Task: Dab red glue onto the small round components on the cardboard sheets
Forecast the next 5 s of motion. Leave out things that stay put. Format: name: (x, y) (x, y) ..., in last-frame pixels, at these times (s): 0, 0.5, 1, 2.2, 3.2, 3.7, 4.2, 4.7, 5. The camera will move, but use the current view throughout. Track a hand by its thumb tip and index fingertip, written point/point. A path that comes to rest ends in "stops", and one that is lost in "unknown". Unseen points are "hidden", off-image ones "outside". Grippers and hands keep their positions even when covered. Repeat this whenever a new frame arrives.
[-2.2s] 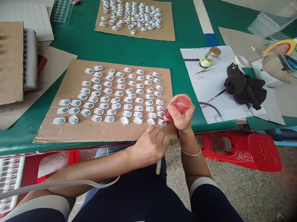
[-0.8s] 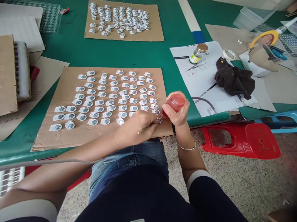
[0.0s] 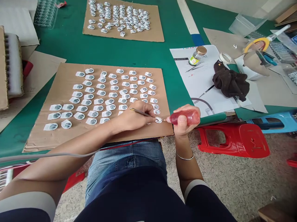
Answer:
red glue squeeze bottle: (185, 117) (184, 118) (184, 120) (183, 119) (199, 113) (181, 105) (176, 108) (164, 107) (161, 107)
metal tweezers with yellow end: (143, 113) (143, 114) (142, 114) (142, 112) (139, 107) (128, 132) (128, 131) (132, 136) (135, 150)
left hand: (154, 120)/(155, 121) (154, 120)/(154, 121) (155, 120)/(154, 121) (154, 121)/(153, 121) (154, 117)/(153, 115) (138, 128)/(142, 129) (136, 126)/(142, 127) (138, 128)/(141, 132) (143, 133)/(141, 138)
right hand: (180, 116)/(183, 112) (178, 117)/(183, 112) (179, 119)/(182, 114) (179, 118)/(181, 113) (220, 109)/(200, 103) (183, 100)/(179, 97) (178, 105)/(177, 100) (160, 104)/(161, 104) (153, 105)/(156, 104)

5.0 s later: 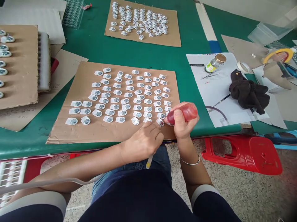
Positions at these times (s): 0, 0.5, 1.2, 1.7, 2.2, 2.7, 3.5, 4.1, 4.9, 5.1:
red glue squeeze bottle: (182, 114) (179, 114) (180, 113) (182, 114) (185, 117) (191, 124) (186, 124) (185, 124) (181, 123) (184, 124)
metal tweezers with yellow end: (151, 154) (152, 155) (152, 155) (151, 152) (150, 135) (151, 115) (149, 114) stops
left hand: (160, 137)/(157, 142) (160, 138)/(156, 142) (161, 137)/(157, 142) (157, 136)/(156, 141) (156, 130)/(160, 134) (157, 122)/(159, 124) stops
right hand: (175, 111)/(176, 110) (171, 111)/(174, 110) (172, 109)/(175, 109) (175, 109)/(178, 110) (175, 113)/(181, 113) (183, 118)/(186, 117) (179, 120)/(183, 118) (178, 121)/(181, 118) (174, 121)/(178, 118) (186, 120)/(186, 117)

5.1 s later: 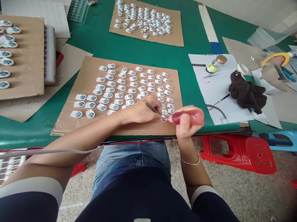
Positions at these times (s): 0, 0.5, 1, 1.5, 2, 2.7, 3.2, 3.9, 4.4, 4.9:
red glue squeeze bottle: (187, 118) (203, 91) (193, 95) (181, 97) (179, 97) (180, 95) (183, 95) (198, 108) (191, 109) (190, 110)
metal tweezers with yellow end: (152, 108) (151, 114) (154, 122) (158, 139) (158, 139) (157, 138) (154, 130) (153, 117) stops
left hand: (160, 117)/(160, 118) (160, 113)/(162, 116) (161, 116)/(161, 121) (167, 123)/(162, 127) (167, 123)/(161, 127) (165, 122)/(161, 126) (161, 118)/(159, 124) (159, 114)/(163, 118) stops
right hand: (189, 114)/(189, 112) (208, 85)/(199, 88) (191, 91)/(188, 92) (172, 96)/(174, 96) (170, 96)/(173, 95) (171, 93)/(174, 93) (173, 94)/(177, 93) (191, 105)/(197, 96) (183, 106)/(187, 105) (182, 106)/(185, 106)

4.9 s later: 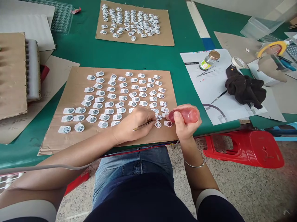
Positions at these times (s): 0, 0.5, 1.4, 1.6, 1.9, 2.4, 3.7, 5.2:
red glue squeeze bottle: (183, 115) (184, 116) (183, 118) (182, 117) (181, 117) (187, 115) (180, 89) (165, 94)
metal tweezers with yellow end: (144, 125) (144, 124) (143, 120) (142, 118) (142, 116) (141, 115) (144, 126) (149, 140)
left hand: (151, 122)/(154, 126) (151, 121)/(154, 125) (152, 119)/(155, 123) (152, 118)/(154, 122) (152, 119)/(153, 121) (153, 118)/(154, 120) (150, 118)/(151, 122) (153, 122)/(152, 127)
right hand: (174, 112)/(178, 111) (174, 113)/(178, 111) (173, 115)/(177, 112) (173, 115)/(177, 113) (171, 116)/(175, 112) (185, 112)/(184, 108) (175, 84)/(172, 88) (155, 95)/(158, 94)

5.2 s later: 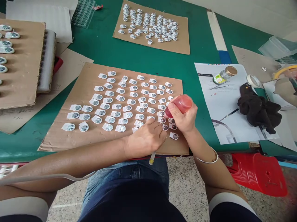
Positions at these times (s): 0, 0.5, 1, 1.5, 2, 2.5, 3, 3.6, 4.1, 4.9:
red glue squeeze bottle: (179, 106) (180, 105) (182, 105) (214, 121) (194, 124) (191, 124) (189, 126) (189, 125) (189, 126) (186, 127)
metal tweezers with yellow end: (154, 152) (153, 151) (150, 135) (147, 120) (146, 120) (145, 121) (146, 120) (145, 120) (146, 120) (147, 119)
left hand: (162, 134)/(159, 137) (161, 133)/(159, 137) (160, 127)/(160, 132) (158, 122)/(160, 124) stops
right hand: (168, 106)/(171, 104) (169, 103)/(172, 103) (170, 104)/(175, 104) (207, 115)/(212, 106) (187, 121)/(190, 121) (182, 119)/(186, 119) (181, 121)/(186, 121) (181, 122)/(186, 120) (182, 122)/(185, 121) (177, 124)/(182, 121)

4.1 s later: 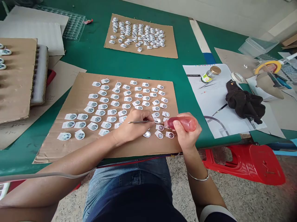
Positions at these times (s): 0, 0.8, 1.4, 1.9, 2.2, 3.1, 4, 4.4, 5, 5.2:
red glue squeeze bottle: (181, 124) (179, 125) (193, 122) (201, 123) (200, 130) (186, 84) (169, 97) (163, 101) stops
metal tweezers with yellow end: (141, 122) (143, 122) (142, 121) (1, 112) (53, 117) (138, 134) (148, 148) stops
left hand: (152, 123)/(155, 125) (152, 123)/(154, 124) (153, 122)/(154, 124) (59, 101)/(55, 98) (94, 112)/(92, 108) (148, 125)/(151, 127) (152, 129)/(151, 134) stops
right hand: (175, 121)/(177, 119) (171, 123)/(175, 120) (192, 118)/(189, 117) (213, 118)/(201, 120) (213, 125)/(201, 126) (191, 74)/(182, 80) (160, 95)/(162, 95) (152, 103)/(157, 102) stops

